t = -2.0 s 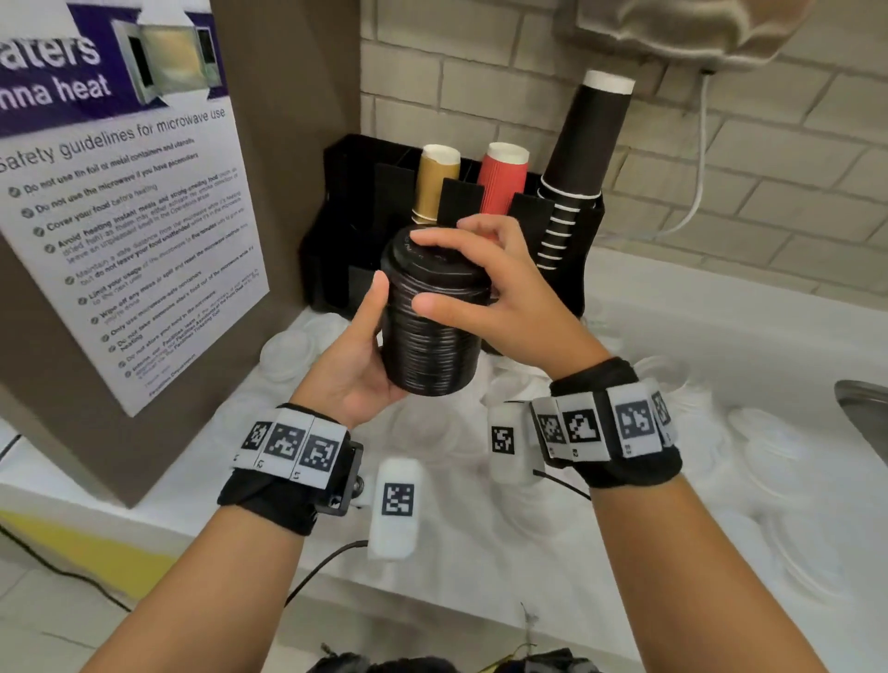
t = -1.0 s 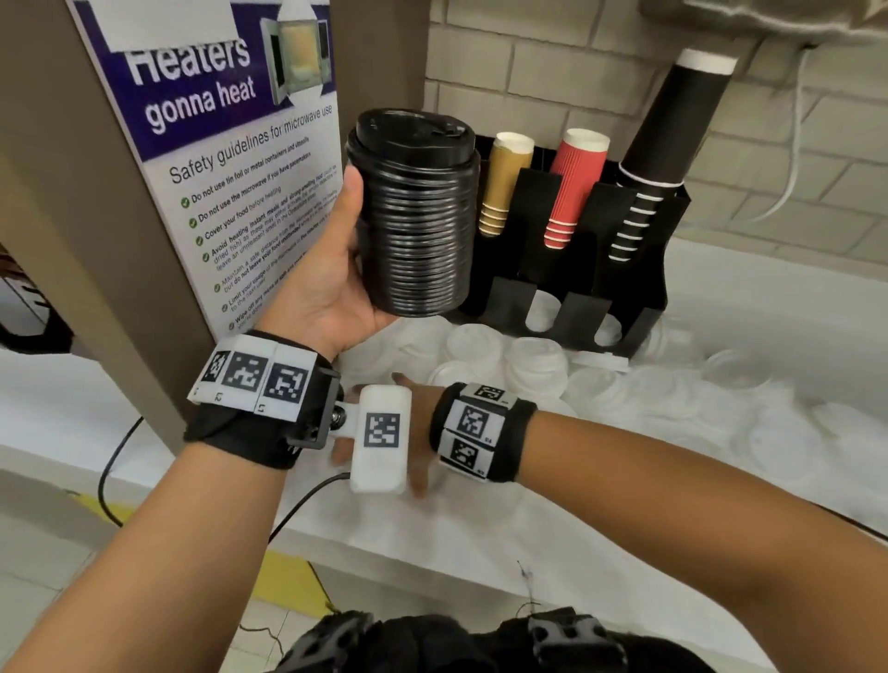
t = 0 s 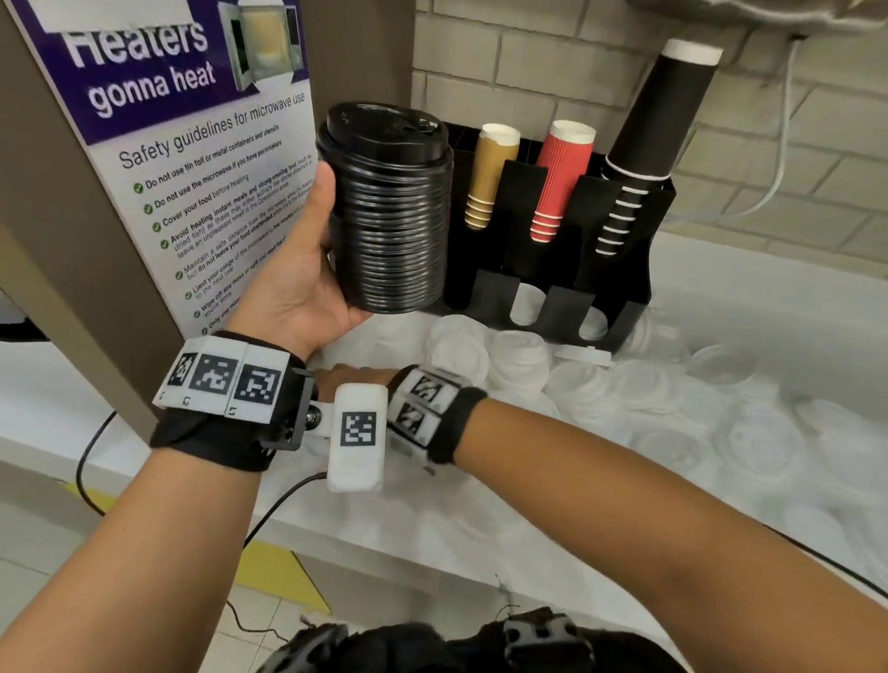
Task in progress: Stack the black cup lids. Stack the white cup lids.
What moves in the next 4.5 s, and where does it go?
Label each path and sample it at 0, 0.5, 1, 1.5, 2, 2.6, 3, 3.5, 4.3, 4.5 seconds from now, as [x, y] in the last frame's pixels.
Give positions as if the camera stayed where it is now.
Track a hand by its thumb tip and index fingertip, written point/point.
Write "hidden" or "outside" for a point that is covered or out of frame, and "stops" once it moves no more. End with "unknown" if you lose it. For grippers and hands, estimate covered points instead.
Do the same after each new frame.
stack of black cup lids: [387, 208] [384, 214] [421, 263] [445, 290] [349, 407] [342, 395] [329, 403] [330, 399] [294, 367] [294, 367]
left hand: [337, 167]/[391, 198] [339, 169]/[390, 200] [381, 216]/[421, 246] [432, 232]/[455, 226] [359, 306]/[339, 339] [344, 304]/[363, 303] [331, 315]/[343, 319] [333, 306]/[345, 309] [454, 252]/[480, 249] [442, 246]/[466, 242]
right hand: [329, 416]/[315, 391] [436, 372]/[418, 353] [467, 244]/[409, 262] [451, 304]/[427, 289] [341, 428]/[340, 383] [370, 409]/[375, 365] [359, 428]/[355, 400] [363, 417]/[364, 381] [526, 281]/[531, 281] [530, 305]/[526, 299]

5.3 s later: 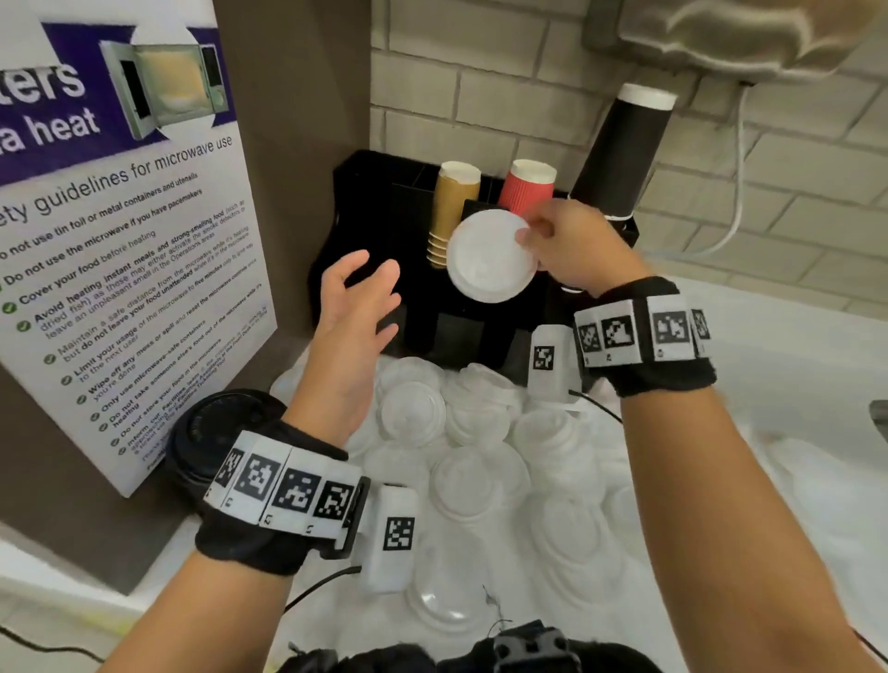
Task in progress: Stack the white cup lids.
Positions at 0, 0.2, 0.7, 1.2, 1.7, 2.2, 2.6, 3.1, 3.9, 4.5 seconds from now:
stack of white cup lids: [491, 255] [423, 335] [406, 393] [392, 395] [335, 368] [374, 388] [408, 411] [402, 421] [314, 376] [357, 373]
white cup lid: [451, 583] [451, 583] [445, 592] [439, 601] [433, 610] [458, 420] [438, 437] hidden hidden hidden
white cup lid: hidden hidden hidden hidden [404, 432] [404, 432] hidden hidden [393, 446] hidden
left hand: [392, 262]/[376, 243] [391, 264]/[445, 264] [394, 318]/[444, 321] [410, 343]/[426, 318] [332, 310]/[367, 285] [382, 338]/[409, 308] [423, 340]/[451, 332] [432, 377]/[440, 342] [330, 326]/[333, 289] [376, 329]/[376, 294]
right hand: [524, 228]/[519, 226] [454, 303]/[432, 303] [393, 426]/[402, 328] [397, 420]/[414, 324] [476, 610]/[392, 533] [460, 434]/[465, 357] [428, 446]/[446, 347] [409, 443]/[422, 341] [405, 501]/[380, 417] [395, 533]/[346, 459]

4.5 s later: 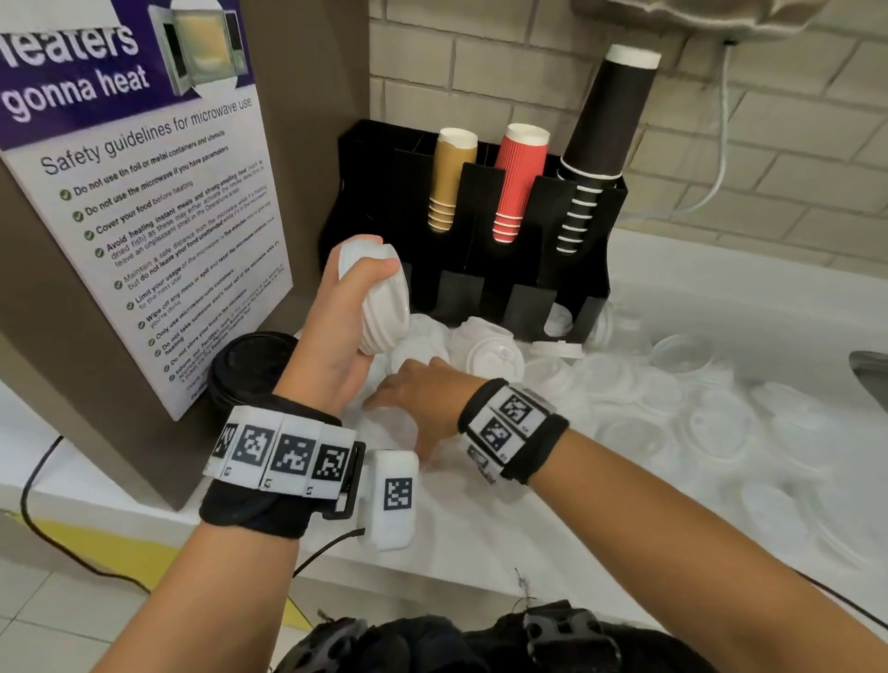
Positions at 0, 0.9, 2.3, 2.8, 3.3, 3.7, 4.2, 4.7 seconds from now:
stack of white cup lids: [376, 296] [412, 325] [306, 268] [305, 268] [405, 319] [402, 317] [299, 258] [306, 236]
white cup lid: [390, 429] [452, 306] hidden hidden hidden hidden hidden hidden
white cup lid: hidden hidden hidden [379, 325] [434, 315] hidden hidden hidden
left hand: [390, 263]/[387, 237] [420, 278]/[433, 269] [320, 233]/[313, 206] [312, 231]/[310, 209] [418, 279]/[421, 265] [415, 275]/[415, 259] [314, 224]/[304, 206] [324, 208]/[313, 178]
right hand: [408, 462]/[361, 402] [438, 343]/[440, 274] [341, 410]/[359, 378] [372, 327]/[378, 290] [427, 327]/[428, 270] [414, 334]/[417, 273] [441, 291]/[434, 278] [342, 352]/[361, 319]

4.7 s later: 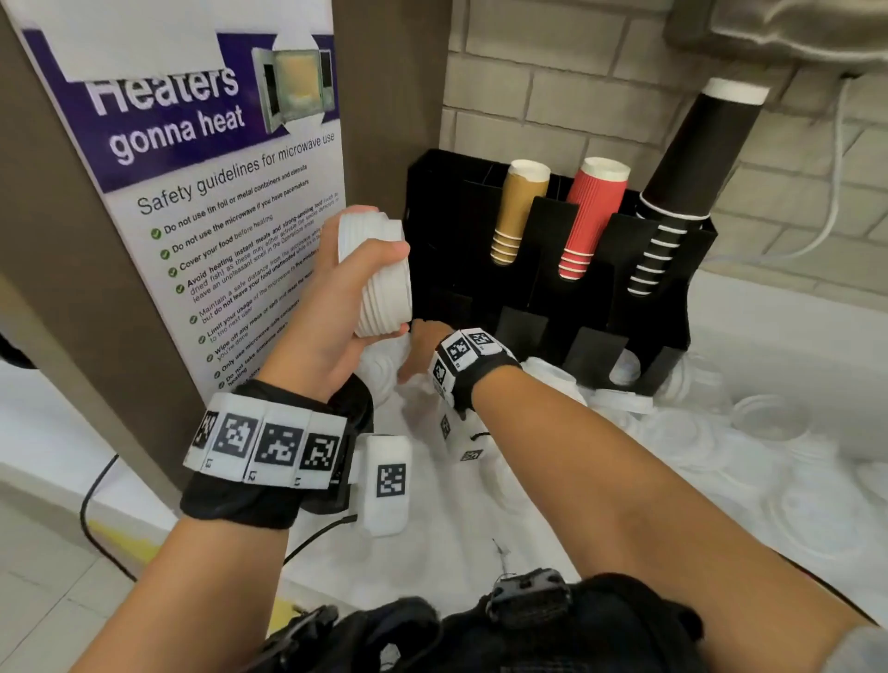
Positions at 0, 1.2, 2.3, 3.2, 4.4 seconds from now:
stack of white cup lids: [377, 275] [374, 285] [399, 279] [470, 319] [396, 295]
white cup lid: hidden hidden [455, 264] [499, 321] hidden
left hand: [400, 249]/[389, 214] [400, 261]/[388, 222] [424, 253]/[416, 219] [494, 277]/[486, 249] [424, 269]/[398, 229]
right hand: [393, 383]/[414, 348] [407, 393]/[410, 333] [455, 266]/[479, 237] [494, 341]/[500, 265] [422, 336]/[450, 322]

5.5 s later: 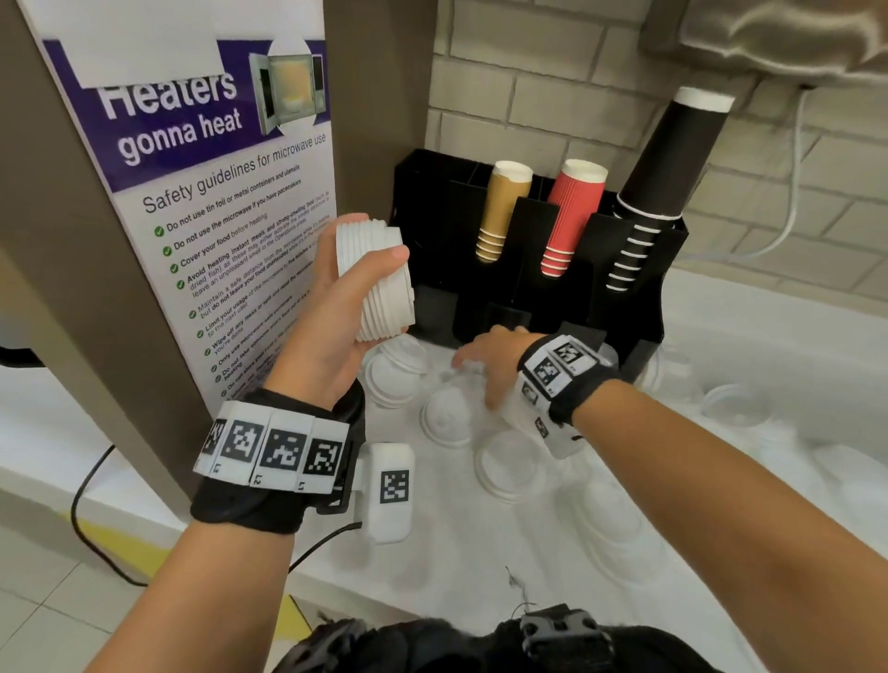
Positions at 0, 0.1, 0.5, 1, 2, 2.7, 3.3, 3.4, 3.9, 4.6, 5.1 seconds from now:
stack of white cup lids: [376, 280] [381, 282] [393, 287] [488, 364] [528, 384] [498, 358] [478, 348] [478, 350] [523, 395] [523, 394] [462, 344]
white cup lid: [452, 413] [447, 412] [462, 346] [539, 362] hidden hidden hidden hidden hidden hidden hidden
white cup lid: hidden hidden hidden hidden hidden hidden [613, 528] [615, 531] [608, 435] [561, 402] hidden
left hand: [404, 252]/[380, 218] [408, 254]/[385, 220] [415, 261]/[398, 226] [517, 342]/[508, 310] [558, 376]/[537, 325] [521, 343]/[501, 300] [500, 332]/[484, 293] [502, 335]/[485, 294] [544, 375]/[541, 339] [546, 377]/[539, 332] [482, 334]/[462, 289]
right hand: [493, 405]/[457, 364] [489, 420]/[448, 376] [454, 370]/[477, 312] [536, 379]/[536, 313] [596, 390]/[596, 347] [567, 551]/[579, 471] [574, 514]/[587, 463] [604, 557]/[615, 486] [598, 453]/[606, 393] [544, 422]/[563, 352] [560, 455]/[540, 439]

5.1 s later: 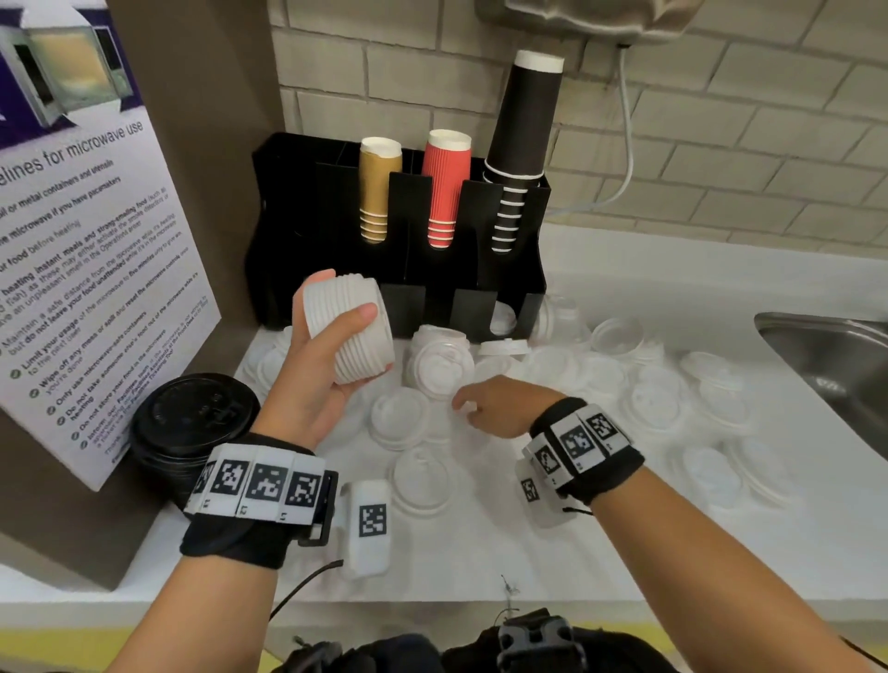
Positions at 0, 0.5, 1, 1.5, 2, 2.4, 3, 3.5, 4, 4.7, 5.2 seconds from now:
stack of white cup lids: [348, 327] [341, 327] [361, 349] [397, 360] [370, 342] [340, 334] [317, 330] [305, 317] [273, 304] [260, 293] [327, 326]
white cup lid: [400, 416] [396, 423] [450, 354] [431, 356] hidden hidden hidden hidden hidden hidden hidden
white cup lid: hidden hidden hidden hidden hidden [413, 346] [382, 350] [370, 351] [339, 328] [348, 360] hidden
white cup lid: hidden hidden hidden hidden hidden hidden hidden hidden hidden [448, 361] [452, 342]
left hand: [364, 314]/[339, 272] [357, 312]/[331, 270] [377, 331]/[362, 296] [411, 340]/[400, 306] [387, 330]/[364, 291] [358, 323]/[331, 283] [334, 318]/[306, 278] [320, 302]/[293, 262] [289, 290]/[263, 254] [275, 278]/[245, 244] [354, 309]/[316, 279]
right hand: [472, 414]/[454, 404] [433, 451]/[393, 388] [443, 355]/[439, 307] [427, 371]/[425, 311] [425, 310]/[420, 283] [442, 371]/[443, 337] [384, 378]/[382, 318] [375, 382]/[388, 329] [327, 359]/[320, 301] [439, 386]/[428, 339] [447, 362]/[444, 321]

